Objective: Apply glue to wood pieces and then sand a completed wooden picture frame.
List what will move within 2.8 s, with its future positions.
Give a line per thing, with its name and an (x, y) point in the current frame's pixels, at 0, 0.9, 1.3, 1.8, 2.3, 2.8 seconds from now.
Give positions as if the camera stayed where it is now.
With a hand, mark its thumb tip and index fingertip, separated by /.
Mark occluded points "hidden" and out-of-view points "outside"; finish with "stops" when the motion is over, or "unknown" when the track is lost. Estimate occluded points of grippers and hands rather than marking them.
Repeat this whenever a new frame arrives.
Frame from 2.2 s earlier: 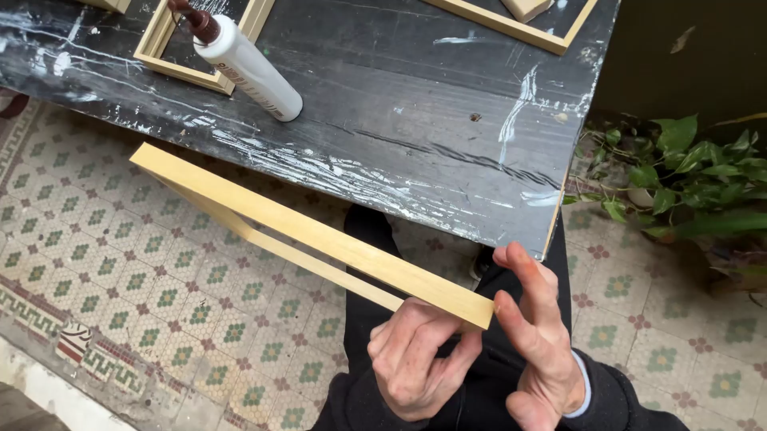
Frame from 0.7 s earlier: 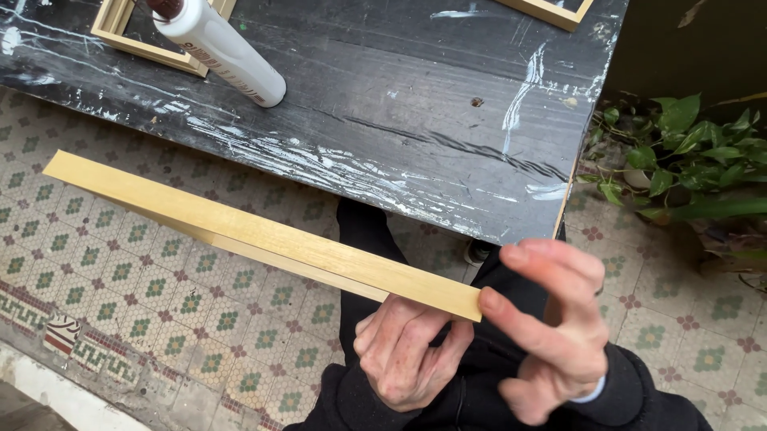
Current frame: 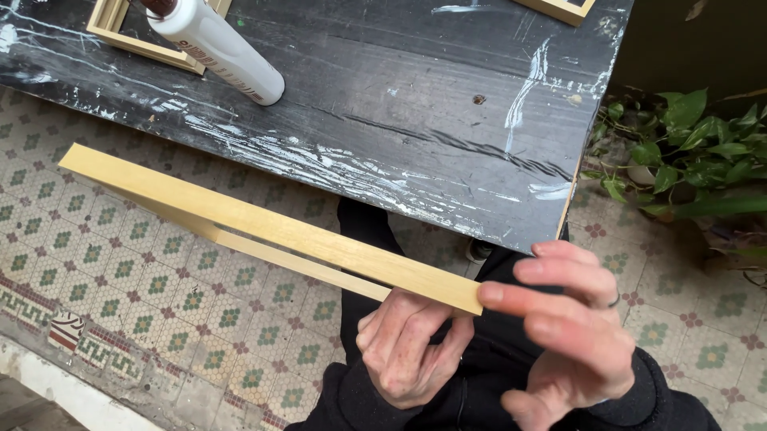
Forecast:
light wooden picture frame: (278, 239) (299, 241) (296, 242) (299, 231) (286, 238) (203, 288)
left hand: (462, 295)/(450, 298) (459, 294)/(435, 297) (456, 293)/(436, 296) (450, 288)/(429, 290) (431, 276)/(414, 276) (162, 286)/(132, 277)
right hand: (505, 397)/(545, 314) (537, 412)/(533, 346) (499, 356)/(532, 273) (501, 320)/(537, 246) (530, 355)/(561, 271) (462, 263)/(436, 219)

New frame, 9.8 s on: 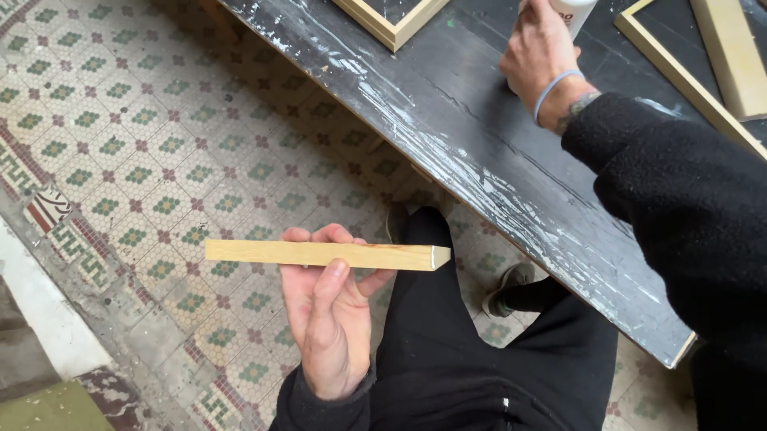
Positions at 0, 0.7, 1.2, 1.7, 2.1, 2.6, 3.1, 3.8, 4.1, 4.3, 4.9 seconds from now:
light wooden picture frame: (324, 254) (411, 256) (464, 272) (476, 271) (470, 268) (472, 268) (472, 266) (474, 267) (473, 264) (478, 264) (467, 266)
white glue bottle with brown nozzle: (561, 26) (558, 58) stops
left hand: (339, 265)/(308, 228) (401, 257)/(388, 190) (475, 285)/(455, 202) (491, 286)/(466, 203) (484, 282)/(456, 201) (487, 285)/(461, 204) (486, 283)/(457, 201) (493, 282)/(464, 201) (489, 280)/(461, 200) (492, 284)/(464, 203) (497, 296)/(461, 207)
right hand: (554, 63)/(550, 47) (551, 327)/(531, 278) (597, 416)/(594, 345) outside/(607, 376) outside/(649, 352) outside/(593, 333) outside/(589, 365) outside/(681, 361) outside/(722, 368) (589, 386)/(702, 295) (652, 319)/(675, 245)

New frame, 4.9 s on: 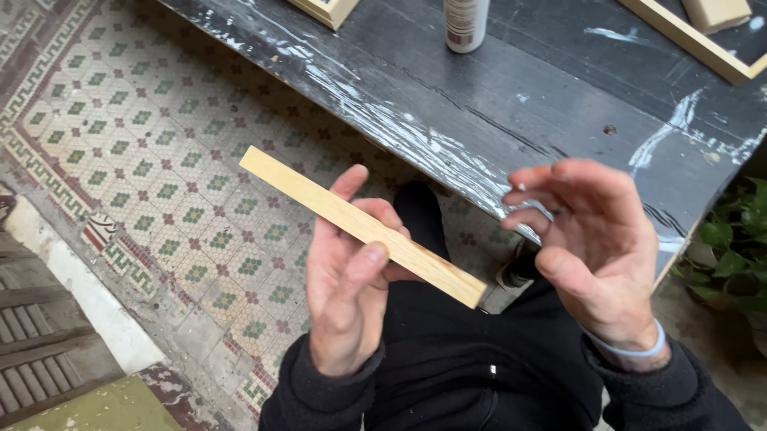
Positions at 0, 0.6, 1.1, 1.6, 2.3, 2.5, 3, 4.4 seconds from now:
light wooden picture frame: (363, 226) (304, 224) (234, 211) (264, 225) (289, 249) (294, 257) (366, 243) (324, 252)
left hand: (384, 250)/(361, 174) (423, 250)/(406, 210) (271, 260)/(273, 189) (262, 208)/(258, 180) (428, 256)/(418, 215) (440, 256)/(427, 219) (454, 280)/(466, 247) (459, 282)/(456, 240)
right hand: (546, 257)/(565, 179) (556, 241)/(558, 222) (552, 245)/(553, 228) (533, 261)/(532, 239) (530, 374)/(520, 264) (534, 369)/(532, 251) (555, 385)/(557, 245) (543, 418)/(559, 301)

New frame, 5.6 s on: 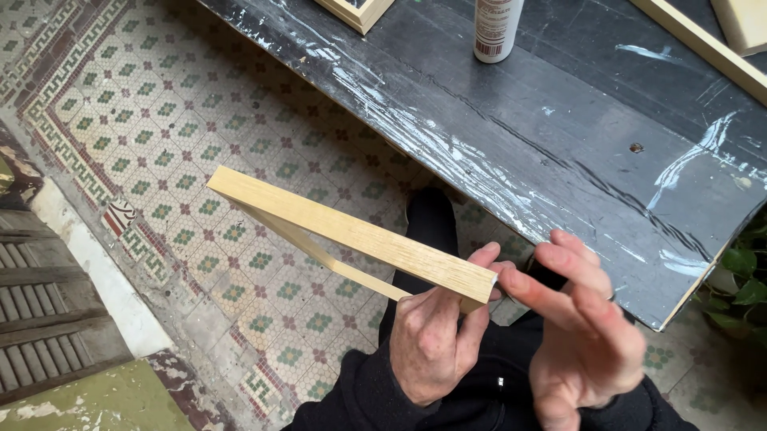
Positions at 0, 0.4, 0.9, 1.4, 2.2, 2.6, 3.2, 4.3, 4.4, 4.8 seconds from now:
light wooden picture frame: (352, 245) (355, 244) (355, 245) (348, 248) (341, 246) (348, 245) (395, 248) (250, 245) (247, 249) (251, 252)
left hand: (482, 293)/(491, 258) (485, 293)/(488, 253) (485, 289)/(494, 257) (475, 282)/(473, 243) (469, 282)/(462, 247) (476, 282)/(472, 240) (436, 256)/(455, 236) (435, 272)/(440, 246) (443, 276)/(448, 250) (461, 281)/(460, 256)
right hand: (556, 414)/(596, 295) (603, 417)/(590, 247) (594, 407)/(618, 291) (568, 403)/(609, 316) (520, 343)/(563, 269) (541, 242)/(635, 183) (530, 292)/(583, 251) (527, 382)/(539, 294) (533, 382)/(542, 290) (534, 382)/(539, 291)

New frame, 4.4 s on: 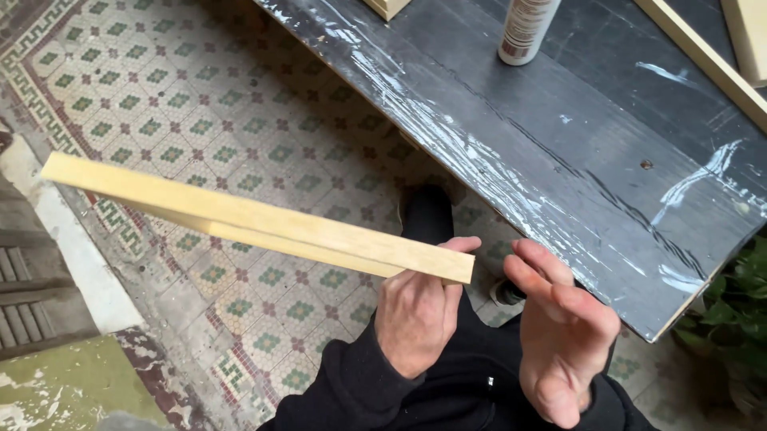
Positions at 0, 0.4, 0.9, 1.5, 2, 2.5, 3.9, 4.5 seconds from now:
light wooden picture frame: (261, 224) (265, 226) (273, 224) (280, 222) (293, 220) (298, 218) (319, 216) (323, 217)
left hand: (459, 270)/(467, 244) (477, 276)/(479, 251) (481, 283)/(486, 256) (482, 286)/(494, 255) (489, 292)/(500, 260) (493, 292)/(501, 263) (489, 298)/(511, 260) (491, 304)/(516, 263)
right hand: (547, 382)/(565, 291) (547, 382)/(560, 293) (558, 425)/(555, 310) (579, 385)/(599, 266) (585, 408)/(601, 293) (560, 429)/(583, 321) outside/(628, 345) outside/(601, 326)

